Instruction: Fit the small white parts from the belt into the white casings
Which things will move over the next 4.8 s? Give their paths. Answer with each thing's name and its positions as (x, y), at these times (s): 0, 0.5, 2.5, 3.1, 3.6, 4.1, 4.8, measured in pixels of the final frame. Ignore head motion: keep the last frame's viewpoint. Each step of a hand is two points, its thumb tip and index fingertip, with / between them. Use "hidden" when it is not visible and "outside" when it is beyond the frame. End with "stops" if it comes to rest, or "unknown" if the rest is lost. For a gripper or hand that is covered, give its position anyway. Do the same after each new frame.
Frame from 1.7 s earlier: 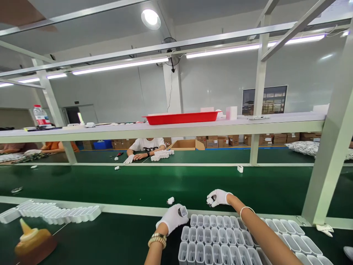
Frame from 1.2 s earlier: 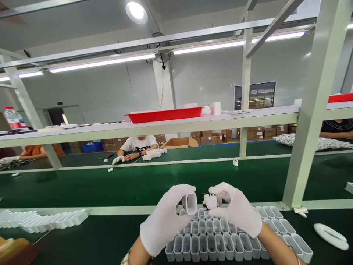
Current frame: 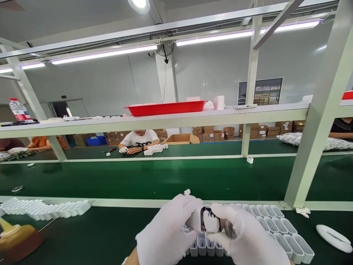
white plastic casing: (196, 219) (202, 222) (175, 240) (202, 206) stops
small white insert part: (210, 220) (210, 221) (191, 227) (206, 196) stops
white plastic casing: hidden hidden hidden hidden (163, 235) (184, 262) outside
small white insert part: (187, 192) (187, 192) (187, 192) (223, 191) (243, 191) (194, 262) outside
left hand: (186, 221)/(203, 212) (189, 224)/(206, 212) (176, 237)/(177, 220) unknown
right hand: (212, 234)/(215, 234) (206, 234)/(206, 227) (190, 213)/(180, 211) (207, 181)/(208, 178) (234, 186)/(235, 185) outside/(193, 260) outside

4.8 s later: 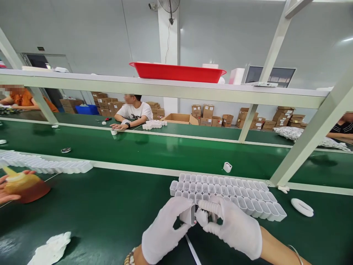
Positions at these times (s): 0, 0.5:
right hand: (205, 222)/(205, 228) (207, 233)/(206, 231)

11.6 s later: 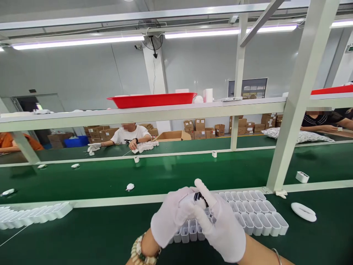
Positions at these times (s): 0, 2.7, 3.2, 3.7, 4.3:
white plastic casing: (197, 204) hidden (213, 181) stops
small white insert part: (199, 198) hidden (219, 177) stops
white plastic casing: hidden hidden hidden (171, 189) (185, 186)
small white insert part: (130, 187) (130, 187) (130, 190) (121, 195) hidden

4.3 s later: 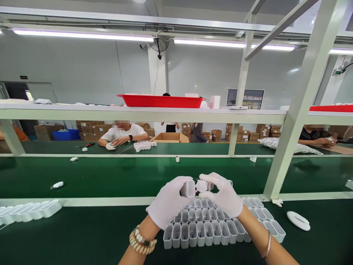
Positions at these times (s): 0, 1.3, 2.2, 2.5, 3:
small white insert part: (202, 186) (198, 193) (200, 193) stops
left hand: (192, 195)/(193, 182) (187, 196)/(195, 187) (185, 193)/(192, 184) (182, 194)/(191, 190) (182, 195)/(191, 195)
right hand: (200, 193)/(198, 178) (196, 199)/(199, 199) (199, 195)/(200, 181) (199, 196)/(199, 192) (197, 198)/(199, 200)

